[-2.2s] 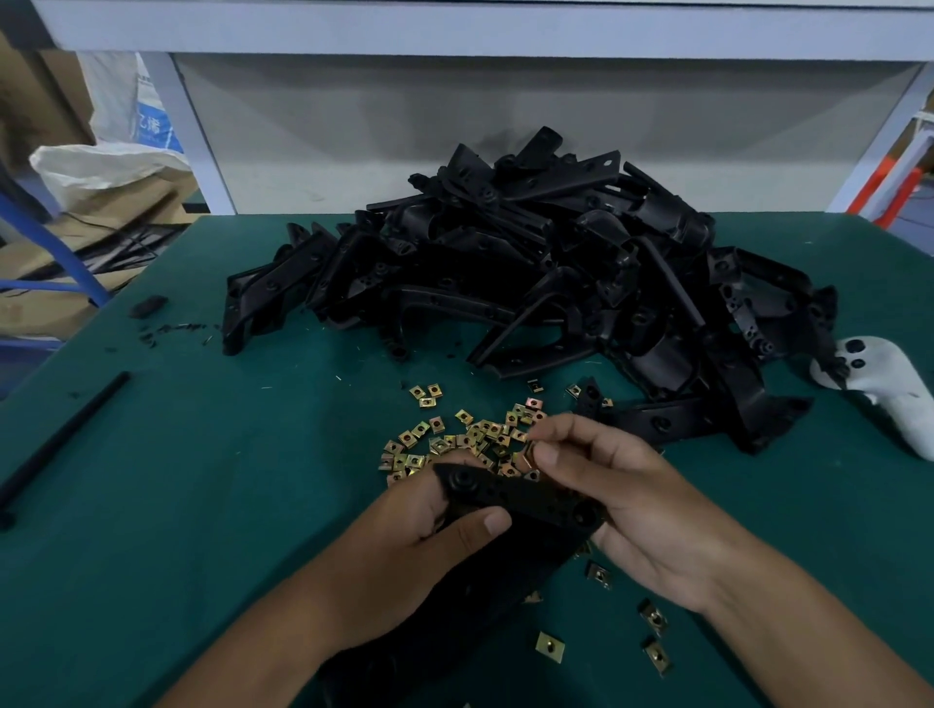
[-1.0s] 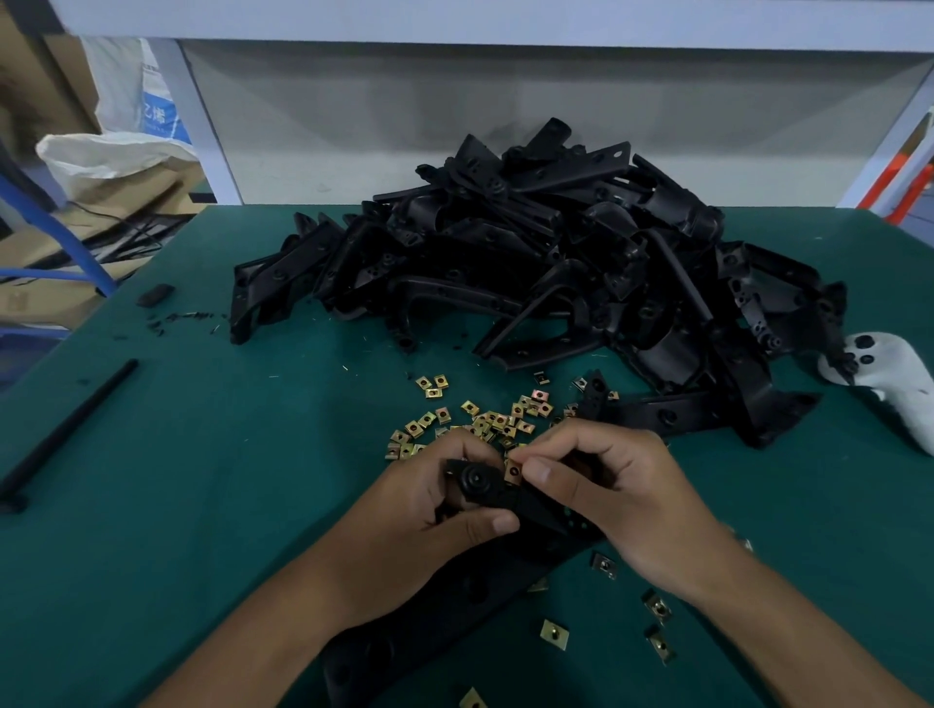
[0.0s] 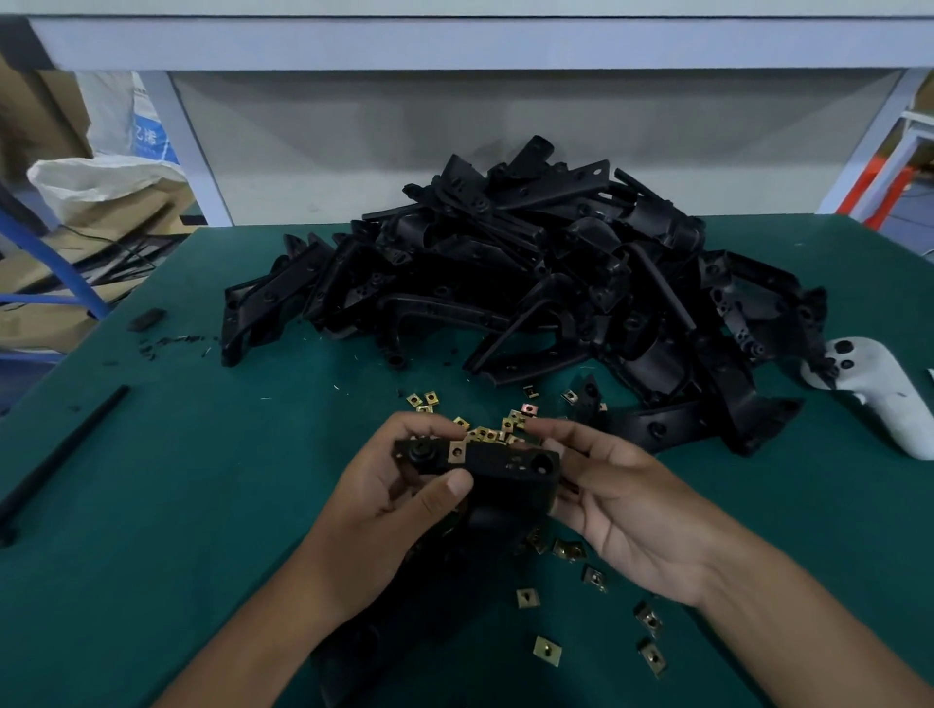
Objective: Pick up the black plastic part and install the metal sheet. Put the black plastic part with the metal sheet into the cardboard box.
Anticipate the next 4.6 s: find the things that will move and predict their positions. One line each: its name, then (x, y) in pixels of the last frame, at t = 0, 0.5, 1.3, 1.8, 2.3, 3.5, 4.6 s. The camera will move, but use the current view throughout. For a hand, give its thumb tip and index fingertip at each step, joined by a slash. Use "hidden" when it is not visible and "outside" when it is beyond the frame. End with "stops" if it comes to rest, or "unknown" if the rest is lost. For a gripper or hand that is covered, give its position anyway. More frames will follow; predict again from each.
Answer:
black plastic part: (445, 555) (439, 552) (451, 566) (455, 585) (450, 584) hidden hidden
black plastic part: (654, 426) (654, 426) (654, 426) (654, 426) (654, 426) hidden (701, 426)
small brass metal clip: (457, 453) (445, 451) (441, 467) (468, 488) (461, 484) hidden hidden
small brass metal clip: hidden hidden (539, 458) (524, 486) (521, 490) hidden hidden
left hand: (466, 478)/(467, 447) (471, 482)/(471, 437) (501, 513)/(496, 486) (519, 530)/(521, 496) (513, 525)/(521, 493) unknown
right hand: (548, 452)/(515, 427) (546, 451)/(509, 433) (544, 452)/(521, 437) (525, 471)/(530, 473) (528, 472)/(527, 488) unknown

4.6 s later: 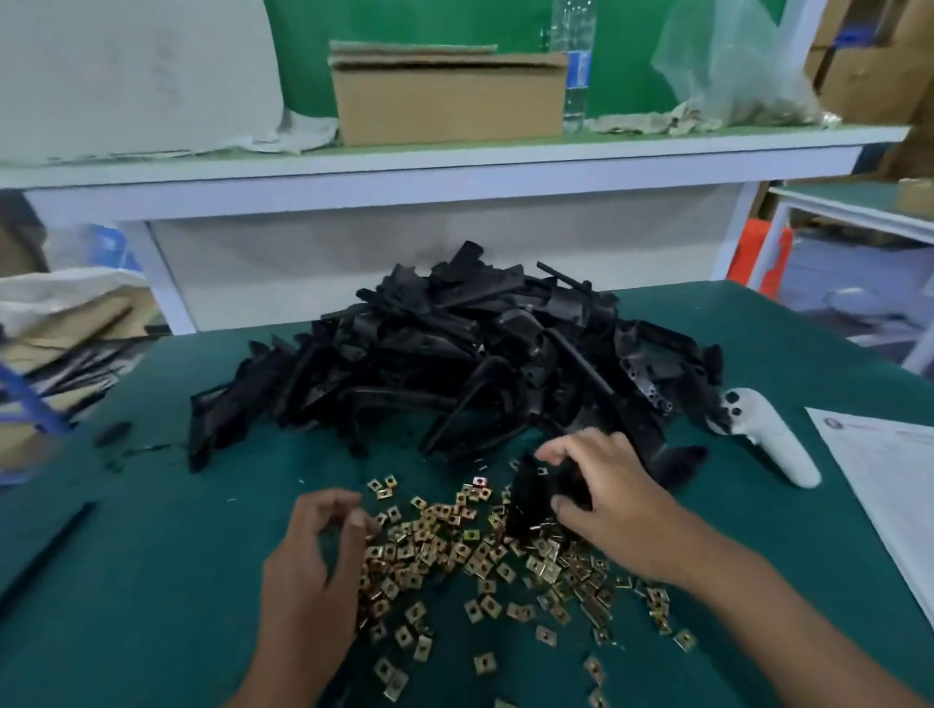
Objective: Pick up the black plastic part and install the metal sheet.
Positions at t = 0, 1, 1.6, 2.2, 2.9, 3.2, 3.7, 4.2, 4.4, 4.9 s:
black plastic part: (606, 482) (468, 584) (402, 602) (440, 641) (436, 665) (433, 667) (427, 686) (428, 682) (427, 669) (421, 667)
small brass metal clip: hidden hidden (497, 503) (484, 504) (478, 532) (481, 541) (494, 570) (495, 574) (478, 551) (490, 573)
left hand: (356, 510)/(358, 500) (429, 561)/(439, 518) (407, 527)/(425, 501) (454, 568)/(458, 569) (462, 574)/(461, 578) (466, 582)/(472, 580) (483, 610)/(482, 618) (478, 608)/(486, 590) (476, 598)/(483, 587) (469, 597)/(477, 578)
right hand: (548, 488)/(531, 460) (450, 516)/(427, 516) (500, 514)/(473, 498) (487, 507)/(474, 492) (477, 506)/(472, 541) (477, 520)/(477, 554) (481, 547)/(488, 580) (478, 554)/(501, 588) (475, 545)/(466, 549) (481, 555)/(483, 563)

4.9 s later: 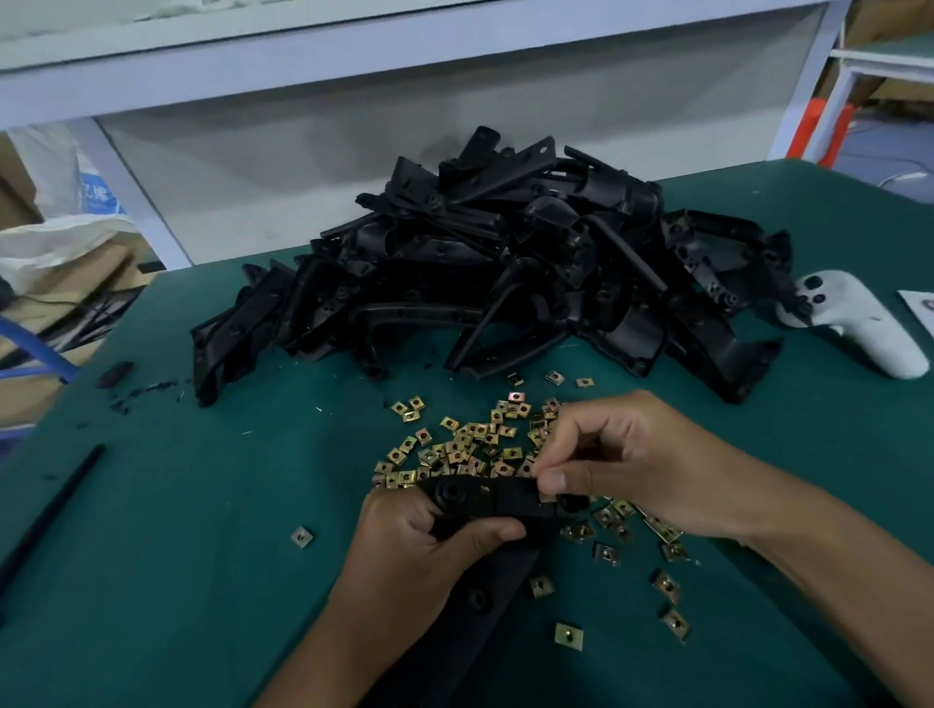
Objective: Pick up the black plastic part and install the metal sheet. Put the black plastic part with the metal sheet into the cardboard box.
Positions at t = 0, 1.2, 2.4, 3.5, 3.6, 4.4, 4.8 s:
black plastic part: (474, 600) (489, 595) (518, 602) (490, 568) (503, 570) hidden hidden
small brass metal clip: (547, 493) (551, 486) (590, 501) (532, 433) (542, 428) hidden hidden
small brass metal clip: hidden (545, 412) (520, 474) (472, 451) (480, 452) hidden hidden
left hand: (529, 523)/(535, 500) (531, 529)/(534, 527) (539, 514)/(563, 559) (479, 478)/(481, 442) (487, 481)/(491, 445) unknown
right hand: (535, 474)/(538, 483) (552, 410)/(538, 402) (526, 470)/(520, 464) (523, 476)/(504, 426) (538, 467)/(514, 418) unknown

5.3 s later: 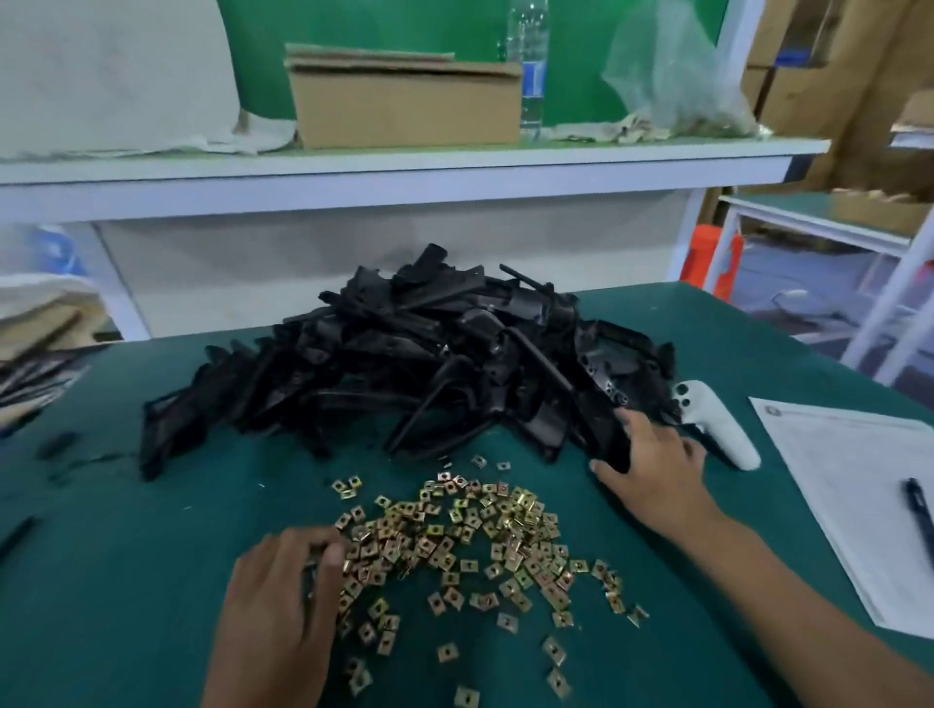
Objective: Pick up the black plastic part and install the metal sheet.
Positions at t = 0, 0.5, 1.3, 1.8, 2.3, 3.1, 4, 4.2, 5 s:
black plastic part: (606, 431) (439, 607) (348, 613) (401, 618) (397, 632) (411, 631) (416, 634) stops
small brass metal clip: hidden hidden hidden (470, 492) (432, 520) (429, 521) (435, 529) (434, 534) (433, 540)
left hand: (329, 541)/(344, 552) (437, 624)/(392, 523) (357, 544)/(336, 527) (420, 561)/(406, 522) (409, 554)/(402, 534) (429, 555)/(418, 530) (432, 566)/(416, 548) (435, 566)/(423, 542) (429, 560)/(420, 533)
right hand: (589, 458)/(619, 409) (449, 616)/(427, 561) (465, 542)/(466, 528) (478, 484)/(460, 489) (431, 523)/(420, 517) (438, 521)/(436, 515) (439, 530)/(437, 532) (442, 530)/(437, 533) (437, 524)/(434, 518)

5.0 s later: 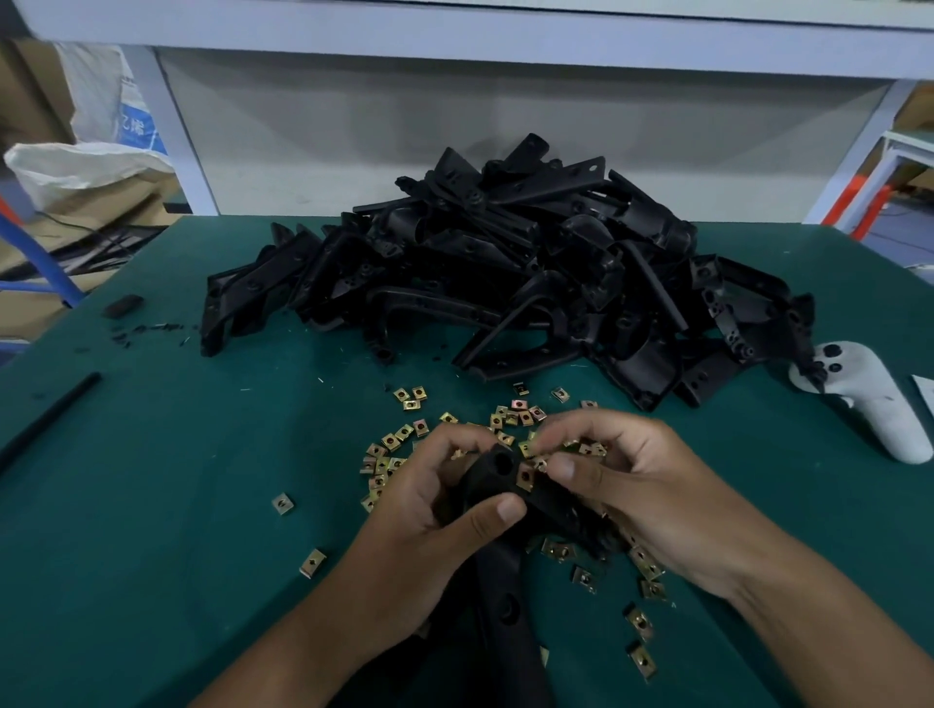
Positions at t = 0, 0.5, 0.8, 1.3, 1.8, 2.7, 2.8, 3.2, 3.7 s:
black plastic part: (499, 577) (473, 545) (472, 536) (442, 551) (441, 554) (444, 572) (443, 574) (437, 575) (448, 554)
small brass metal clip: (525, 476) (481, 438) (467, 427) (453, 438) (455, 442) (471, 452) (474, 454) (479, 460) (446, 427)
small brass metal clip: hidden (552, 431) (557, 437) (544, 448) (534, 442) (528, 478) (530, 480) (534, 499) (501, 445)
left hand: (521, 500)/(508, 464) (481, 462)/(472, 413) (478, 446)/(465, 410) (504, 508)/(478, 432) (509, 507)/(484, 440) (515, 527)/(483, 440) (511, 524)/(484, 443) (518, 527)/(506, 476) (495, 469)/(473, 442)
right hand: (540, 459)/(527, 451) (557, 438)/(558, 426) (566, 446)/(545, 428) (541, 456)/(533, 436) (548, 444)/(524, 425) (539, 468)/(532, 469) (536, 471)/(531, 474) (539, 486)/(534, 491) (510, 489)/(505, 430)

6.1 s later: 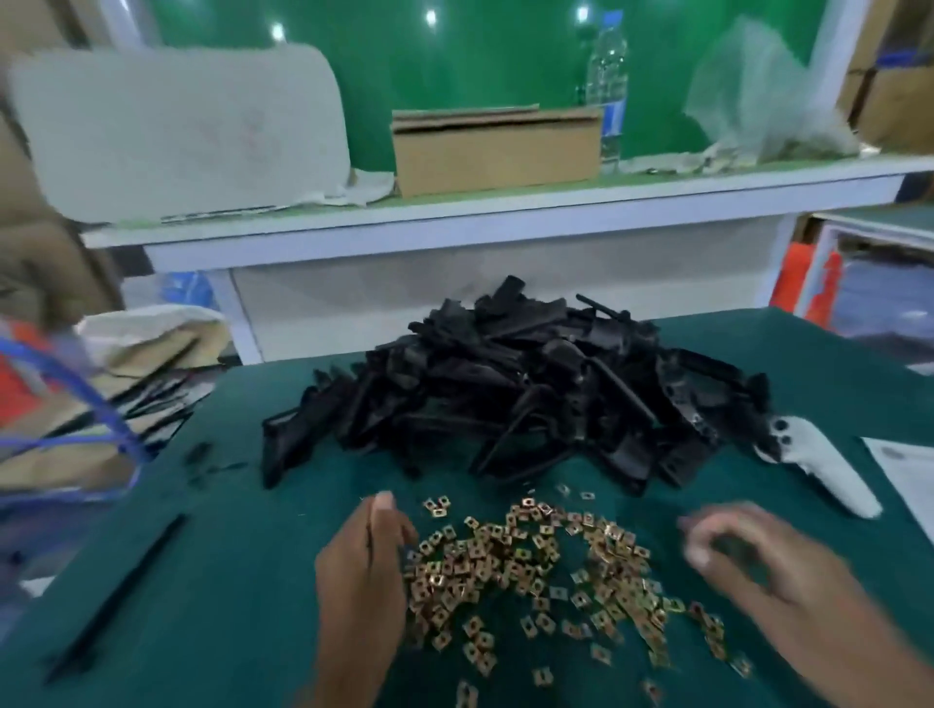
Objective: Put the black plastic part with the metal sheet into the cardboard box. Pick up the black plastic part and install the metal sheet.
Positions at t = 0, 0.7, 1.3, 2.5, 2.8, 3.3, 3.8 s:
black plastic part: (306, 423) (306, 423) (295, 427) (477, 595) (501, 628) (514, 658) (526, 688)
small brass metal clip: hidden hidden hidden (543, 504) (547, 526) (541, 550) (524, 576)
left hand: (385, 500)/(414, 543) (377, 500)/(404, 512) (335, 396)/(336, 410) (482, 555)/(515, 600) (527, 609)/(529, 598) (528, 594)/(543, 577) (533, 608)/(525, 650)
right hand: (723, 545)/(686, 508) (522, 555)/(513, 539) (552, 548)/(535, 535) (548, 505)/(528, 492) (542, 504)/(536, 530) (531, 531)/(526, 530) (524, 567)/(524, 567)

